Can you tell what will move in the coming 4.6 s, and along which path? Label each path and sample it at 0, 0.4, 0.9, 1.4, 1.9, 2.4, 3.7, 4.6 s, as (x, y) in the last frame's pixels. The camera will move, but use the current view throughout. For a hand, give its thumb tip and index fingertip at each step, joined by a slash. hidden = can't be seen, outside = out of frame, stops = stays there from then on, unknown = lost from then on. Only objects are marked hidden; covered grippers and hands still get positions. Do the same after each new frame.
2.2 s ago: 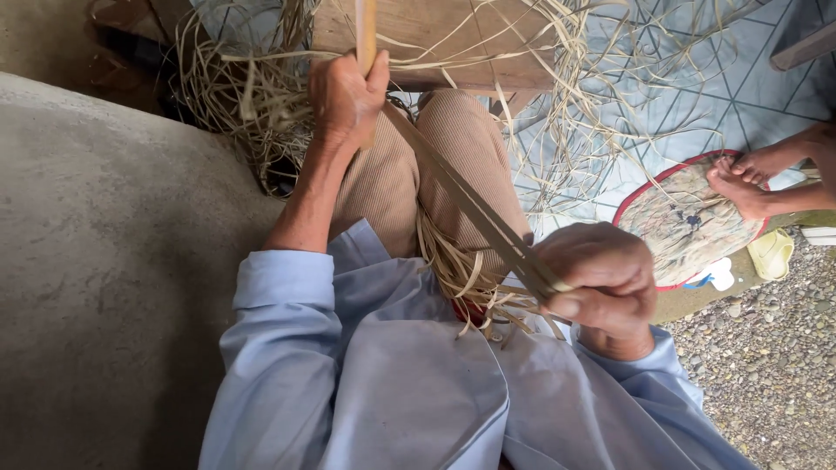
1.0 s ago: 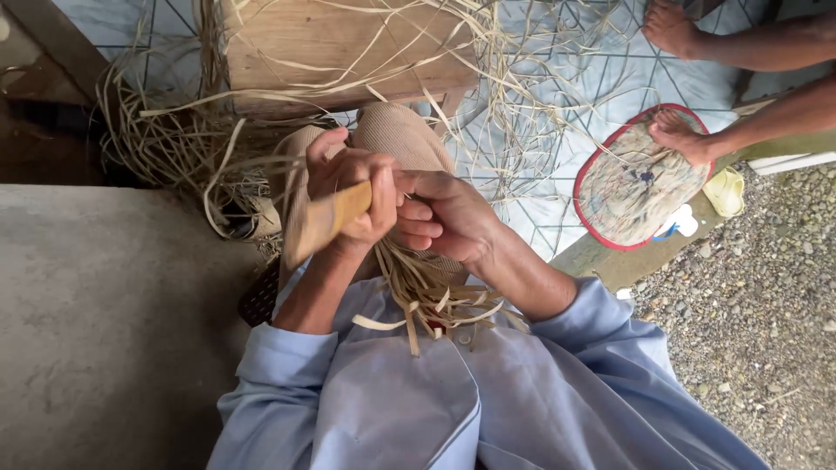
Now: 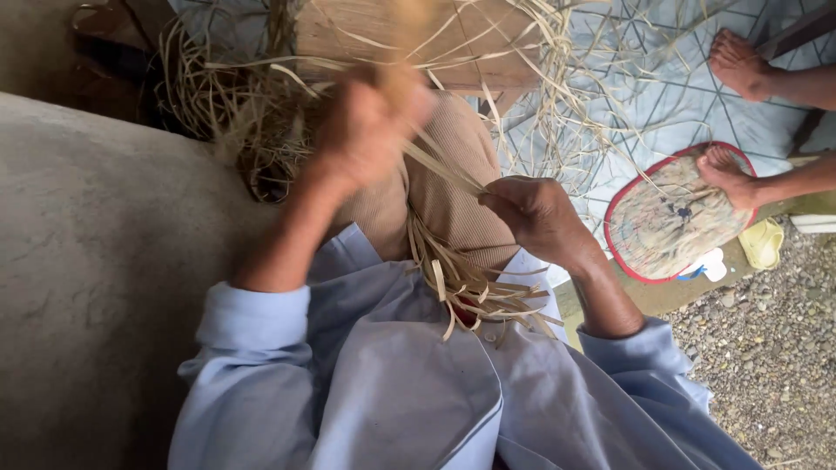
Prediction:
flat bamboo scraper stick: (401, 72) (514, 120) (418, 73) (343, 50) (399, 93) (463, 123) (444, 180) (280, 60)
small bunch of long dried leaf strips: (438, 162) (494, 175) (464, 205) (500, 208) (505, 168) (374, 153) (376, 129) (405, 155)
left hand: (414, 82)/(413, 91) (524, 155)/(492, 168) (437, 72)/(425, 110) (364, 51)/(353, 81) (411, 106)/(401, 133) (470, 147)/(448, 157) (454, 169)/(459, 163) (303, 57)/(288, 75)
right hand: (483, 198)/(485, 205) (492, 190)/(508, 219) (514, 310)/(520, 312) (676, 358)/(637, 357) (702, 206)/(678, 110) (447, 180)/(454, 203) (472, 181)/(473, 190) (481, 209)/(482, 230)

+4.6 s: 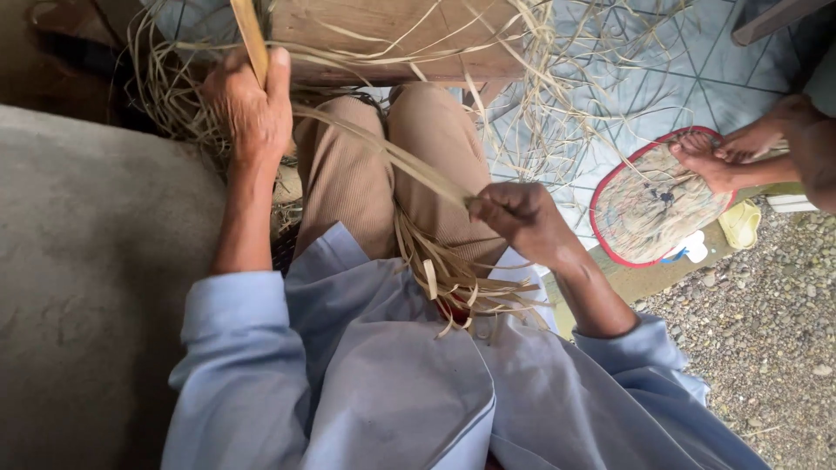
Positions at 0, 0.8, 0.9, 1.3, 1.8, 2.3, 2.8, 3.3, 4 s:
flat bamboo scraper stick: (256, 55) (352, 64) (317, 51) (336, 99) (345, 74) (420, 109) (420, 97) (306, 68) (465, 129)
small bunch of long dried leaf strips: (389, 151) (399, 157) (391, 162) (436, 123) (420, 152) (438, 183) (443, 183) (419, 163) (368, 150)
left hand: (280, 51)/(265, 71) (376, 78)/(350, 95) (340, 61)/(323, 85) (376, 110)/(373, 91) (378, 73)/(381, 102) (438, 121)/(402, 161) (430, 103)/(418, 141) (327, 68)/(313, 98) (467, 156)/(448, 172)
right hand: (468, 204)/(470, 225) (446, 201)/(445, 225) (453, 215)/(451, 238) (477, 159)/(469, 168) (448, 184)/(446, 204) (460, 192)/(477, 214) (467, 219)/(471, 238) (531, 227)/(522, 227) (457, 187)/(456, 202)

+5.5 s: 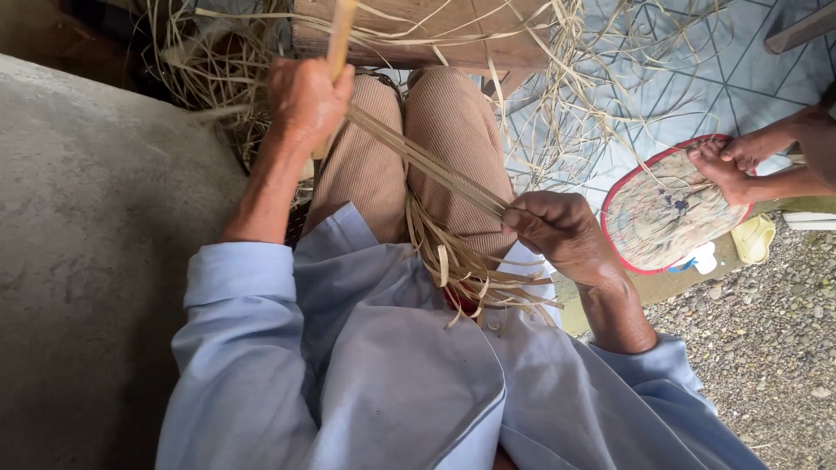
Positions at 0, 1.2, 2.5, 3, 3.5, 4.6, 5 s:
flat bamboo scraper stick: (336, 59) (253, 51) (338, 61) (484, 127) (434, 106) (452, 165) (317, 58)
small bunch of long dried leaf strips: (425, 162) (394, 154) (440, 153) (379, 149) (440, 176) (373, 145) (422, 155)
left hand: (352, 69)/(339, 96) (276, 38)/(274, 64) (356, 63)/(338, 88) (484, 151)/(467, 160) (436, 132)/(427, 149) (470, 139)/(460, 138) (336, 46)/(337, 73)
right hand: (503, 215)/(507, 237) (470, 212)/(470, 233) (558, 203)/(543, 205) (457, 182)/(464, 194) (456, 189)/(462, 214) (479, 159)/(481, 173) (460, 194)/(462, 214)

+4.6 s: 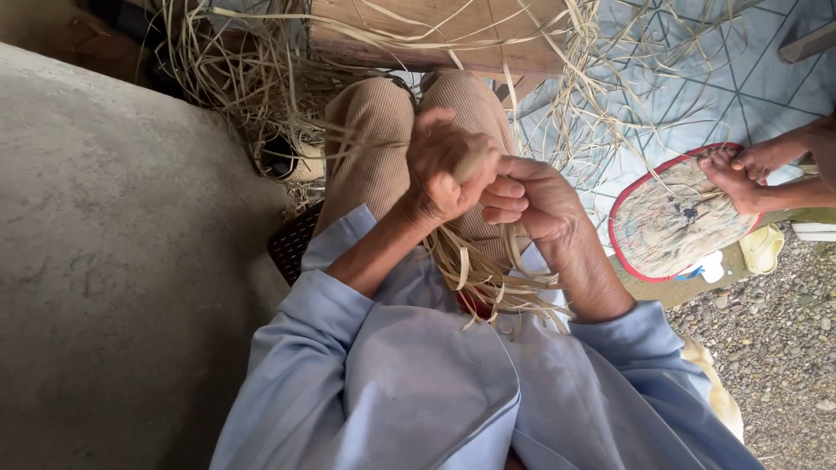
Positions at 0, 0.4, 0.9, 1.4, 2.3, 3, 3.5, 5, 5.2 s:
flat bamboo scraper stick: (468, 167) (335, 58) (398, 77) (420, 81) (488, 125) (436, 95) (486, 124) (465, 189) (371, 93)
small bunch of long dried leaf strips: (389, 146) (437, 157) (438, 164) (451, 177) (477, 192) (454, 167) (387, 126) (383, 134) (439, 159)
left hand: (487, 142)/(476, 141) (355, 47)/(354, 73) (417, 88)/(394, 115) (431, 105)/(413, 122) (489, 158)/(473, 164) (433, 121)/(424, 145) (482, 148)/(462, 154) (480, 160)/(472, 175) (394, 81)/(398, 102)
right hand: (494, 162)/(496, 176) (475, 197)/(476, 217) (473, 199)/(486, 222) (482, 210)/(492, 240) (480, 202)/(487, 228) (517, 178)/(526, 137) (455, 179)/(456, 191) (480, 173)/(479, 186) (466, 190)/(465, 201)

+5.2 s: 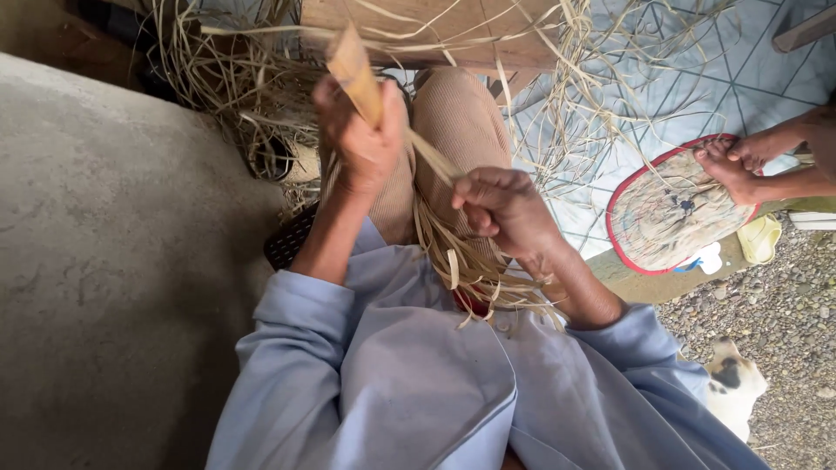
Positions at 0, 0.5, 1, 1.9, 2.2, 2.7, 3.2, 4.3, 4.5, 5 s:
flat bamboo scraper stick: (363, 91) (350, 64) (419, 84) (459, 106) (333, 63) (475, 123) (402, 76) (326, 72) (277, 48) (490, 138)
small bunch of long dried leaf strips: (434, 157) (428, 156) (444, 178) (459, 187) (439, 173) (373, 131) (441, 171) (428, 163) (404, 150) (379, 143)
left hand: (386, 79)/(391, 100) (376, 75)/(365, 80) (365, 58)/(434, 40) (460, 134)/(439, 146) (351, 65)/(340, 92) (474, 142)/(454, 162) (404, 97)/(398, 124) (351, 62)/(340, 73) (298, 36)/(296, 72) (488, 163)/(462, 174)
right hand: (461, 187)/(460, 198) (475, 204)/(489, 228) (471, 212)/(484, 235) (476, 209)/(469, 227) (536, 242)/(526, 242) (456, 177)/(454, 182) (473, 205)/(476, 226) (476, 208)/(475, 223) (483, 221)/(489, 240) (467, 200)/(469, 216)

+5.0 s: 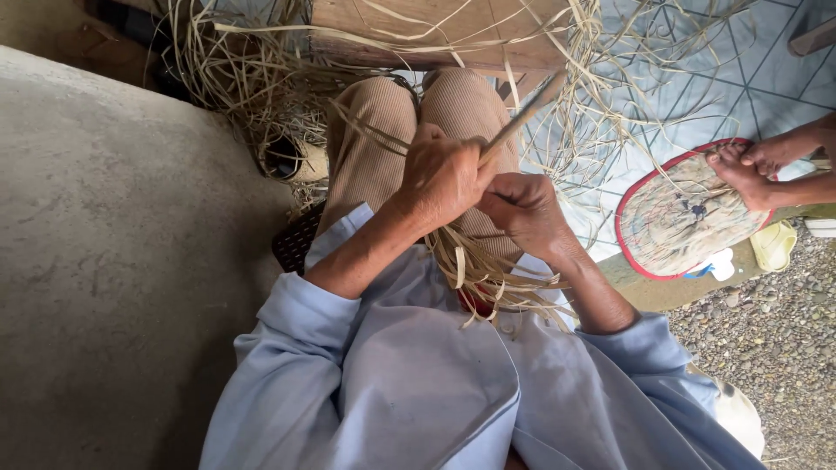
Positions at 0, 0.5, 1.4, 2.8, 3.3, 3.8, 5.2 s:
flat bamboo scraper stick: (500, 137) (360, 67) (367, 65) (339, 41) (455, 205) (292, 55) (439, 156)
small bunch of long dried leaf strips: (389, 141) (454, 171) (464, 165) (452, 174) (489, 187) (416, 148) (481, 166)
left hand: (498, 162)/(472, 173) (378, 74)/(360, 86) (381, 68)/(370, 92) (345, 45)/(335, 73) (484, 184)/(480, 167) (318, 42)/(326, 69) (462, 152)/(458, 140)
right hand: (476, 199)/(477, 215) (524, 212)/(519, 227) (562, 227)/(557, 221) (497, 200)/(499, 217) (474, 169)/(471, 179) (480, 204)/(475, 219) (488, 172)/(489, 183)

